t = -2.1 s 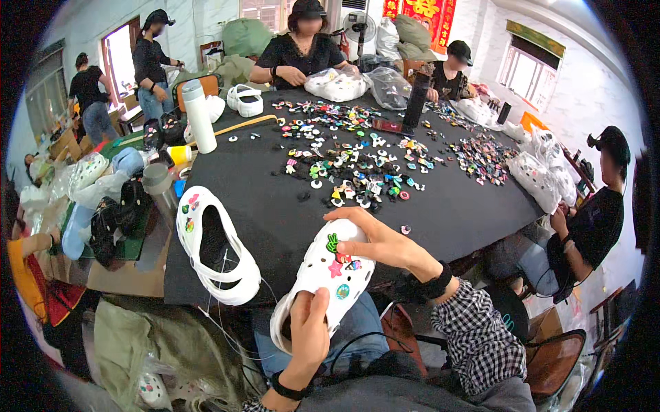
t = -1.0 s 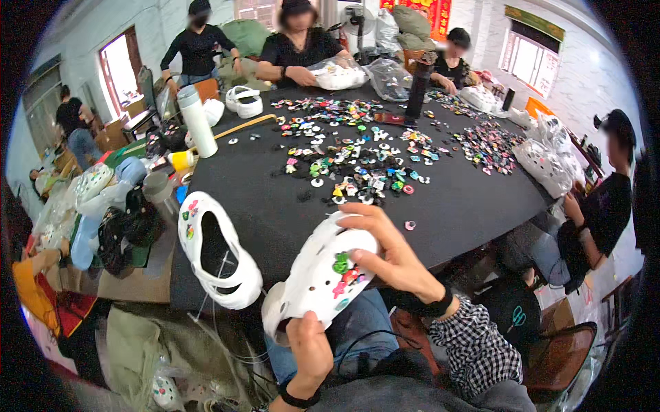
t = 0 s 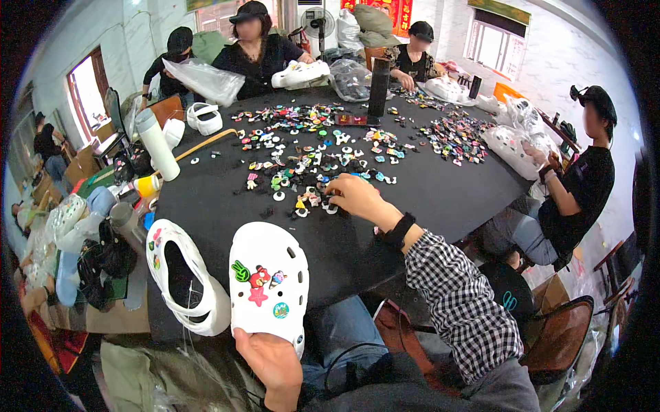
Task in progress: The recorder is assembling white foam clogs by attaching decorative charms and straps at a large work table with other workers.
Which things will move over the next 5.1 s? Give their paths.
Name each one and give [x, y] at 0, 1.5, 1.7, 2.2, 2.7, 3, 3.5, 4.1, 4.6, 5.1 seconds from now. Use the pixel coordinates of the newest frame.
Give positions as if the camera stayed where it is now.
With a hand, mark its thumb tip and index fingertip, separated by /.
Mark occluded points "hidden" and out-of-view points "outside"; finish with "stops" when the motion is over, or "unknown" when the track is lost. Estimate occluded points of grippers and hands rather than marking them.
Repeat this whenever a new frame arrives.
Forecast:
white clog with green hand and pink star charms: [268, 291] [278, 292] [276, 292] [273, 293] [273, 292] [272, 292] [275, 290] [286, 297] [313, 290] [326, 294]
small dark blue charm: hidden hidden hidden hidden hidden hidden [341, 208] [335, 180] [415, 164] [374, 318]
left hand: [231, 333]/[245, 299] [244, 335]/[258, 308] [244, 339]/[259, 313] [239, 338]/[249, 305] unknown
right hand: [332, 200]/[327, 191] [336, 191]/[336, 189] [345, 168]/[344, 169] [341, 188]/[340, 184] [336, 202]/[340, 195] [342, 214]/[339, 204] [340, 200]/[338, 203] [340, 185]/[339, 182] [420, 165]/[418, 159] [379, 310]/[386, 295]

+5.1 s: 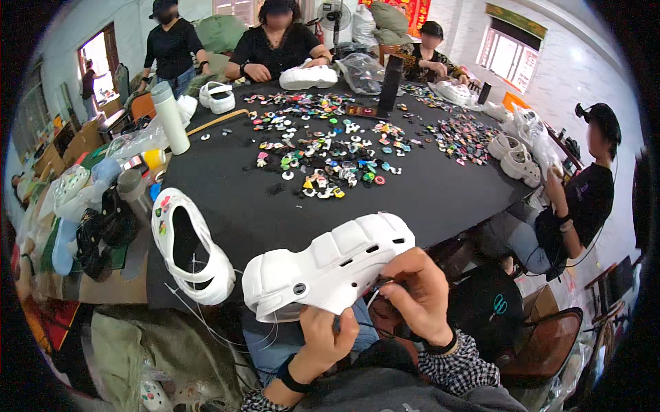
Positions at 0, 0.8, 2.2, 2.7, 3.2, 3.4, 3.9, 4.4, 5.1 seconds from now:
white clog with green hand and pink star charms: [328, 270] [332, 275] [313, 270] [325, 248] [328, 248] [324, 256] [325, 257] [329, 262] [326, 267]
left hand: [350, 311]/[349, 289] [360, 315]/[355, 308] [358, 308]/[353, 295] [323, 274]/[327, 266] [331, 283]/[330, 279] [329, 301]/[323, 294] [334, 300]/[334, 289] [344, 302]/[344, 293] [351, 309]/[351, 299]
right hand: [381, 286]/[388, 271] [378, 303]/[383, 291] [383, 292]/[344, 248] [416, 290]/[414, 275] [320, 334]/[309, 328] [290, 333]/[281, 324] [341, 316]/[331, 307] [376, 313]/[374, 293] [377, 302]/[375, 293]

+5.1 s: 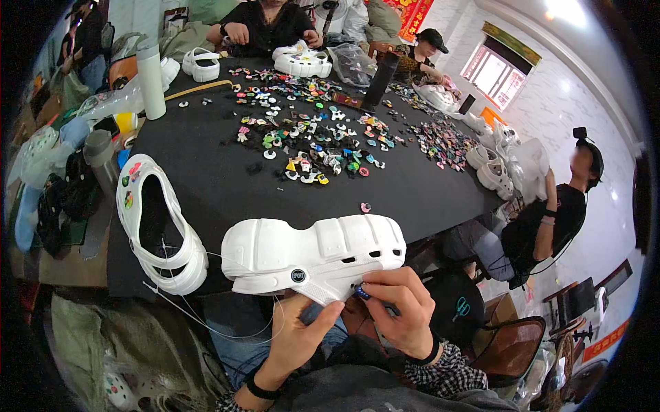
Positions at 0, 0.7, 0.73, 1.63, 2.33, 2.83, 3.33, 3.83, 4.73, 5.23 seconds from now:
white clog with green hand and pink star charms: [311, 257] [310, 265] [311, 266] [314, 278] [311, 284] [311, 285] [310, 286] [306, 287] [305, 281] [309, 273]
small dark blue charm: [362, 294] [352, 293] [354, 294] [353, 314] [348, 317] [349, 320] [344, 322] [335, 317] [332, 311] [341, 309]
left hand: [339, 303]/[337, 293] [344, 314]/[341, 299] [345, 315]/[342, 300] [347, 319]/[344, 303] [342, 327]/[341, 315] [343, 321]/[341, 314] [339, 331]/[337, 318] [329, 332]/[327, 319] [327, 324]/[322, 311] [335, 321]/[331, 307]
right hand: [365, 297]/[368, 288] [359, 300]/[362, 291] [359, 301]/[362, 291] [356, 326]/[359, 310] [352, 325]/[361, 309] [356, 332]/[361, 314] [346, 327]/[375, 252] [337, 320]/[373, 251] [335, 313]/[368, 247] [342, 320]/[368, 247]

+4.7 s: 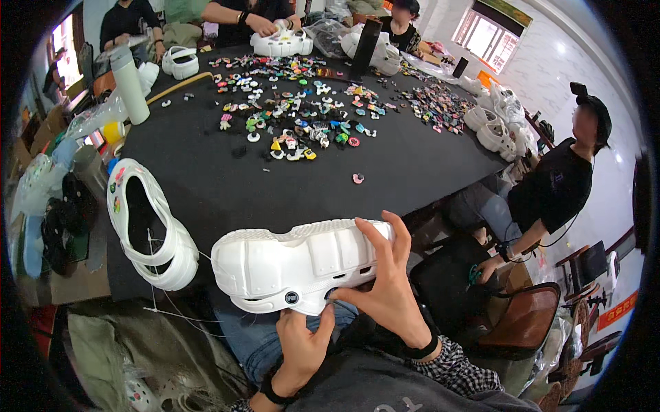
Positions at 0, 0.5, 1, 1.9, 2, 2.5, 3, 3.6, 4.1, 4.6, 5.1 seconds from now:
white clog with green hand and pink star charms: [301, 265] [299, 255] [300, 248] [311, 212] [305, 214] [296, 224] [301, 223] [282, 224] [263, 205] stops
white clog with pink flower and leaf charms: [151, 227] [151, 227] [151, 227] [151, 227] [151, 227] [151, 227] [149, 228] [177, 252] [177, 260] [175, 260] [174, 255]
small dark blue charm: [330, 295] [339, 292] [343, 279] [272, 220] [270, 219] [268, 215] [270, 209] [247, 207] [215, 175] stops
left hand: [329, 308]/[322, 294] [336, 304]/[330, 290] [336, 300]/[334, 282] [313, 266]/[295, 220] [307, 263]/[291, 218] [309, 329]/[311, 284] [133, 238]/[96, 221] [187, 316]/[144, 265] [184, 323]/[172, 279] [179, 315]/[171, 282] [209, 322]/[188, 296]
right hand: [336, 296]/[361, 223] [341, 303]/[361, 222] [347, 283]/[365, 205] [348, 264]/[367, 199] [337, 277]/[358, 210] [313, 278]/[327, 220] [330, 255]/[324, 201] [322, 247]/[293, 207] [284, 200]/[267, 171] [244, 342]/[226, 327] [242, 334]/[227, 324]

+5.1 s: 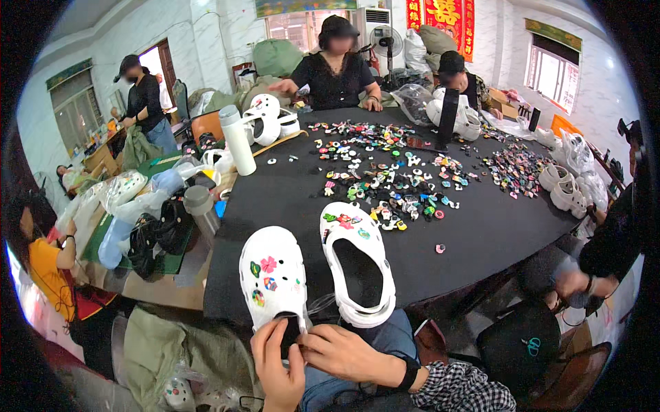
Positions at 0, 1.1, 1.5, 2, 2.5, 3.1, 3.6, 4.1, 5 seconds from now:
white clog with pink flower and leaf charms: [274, 290] [278, 291] [274, 292] [279, 280] [282, 275] [272, 277] stops
left hand: [294, 346]/[283, 324] [306, 323]/[299, 298] [304, 320]/[297, 295] [293, 317]/[291, 304] [298, 318]/[295, 312] [292, 330]/[284, 307] [290, 339]/[278, 317] [295, 339]/[285, 321] [297, 340]/[288, 325]
right hand: [316, 363]/[307, 352] [326, 365]/[311, 356] [347, 366]/[319, 353] [464, 245]/[457, 237] [438, 174]/[434, 172] [429, 191]/[428, 191] [433, 200]/[429, 195] [422, 188]/[416, 182] [407, 189]/[403, 184]

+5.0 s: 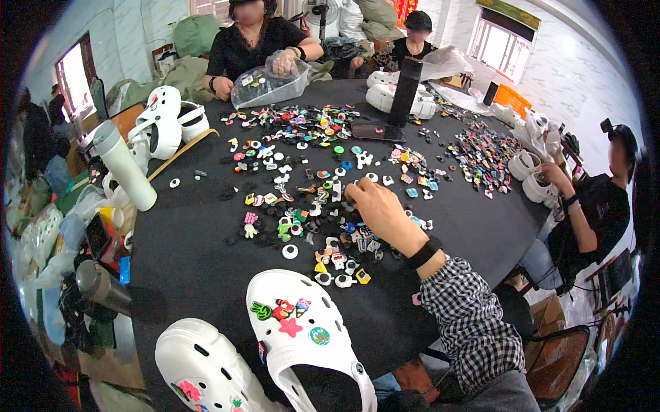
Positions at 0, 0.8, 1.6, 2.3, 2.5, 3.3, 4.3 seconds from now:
right hand: [360, 202]/[354, 195] [372, 194]/[364, 193] [357, 210]/[351, 207] [320, 205]/[310, 200] [314, 196]/[294, 195] [316, 211]/[308, 208] [332, 203]/[324, 192]

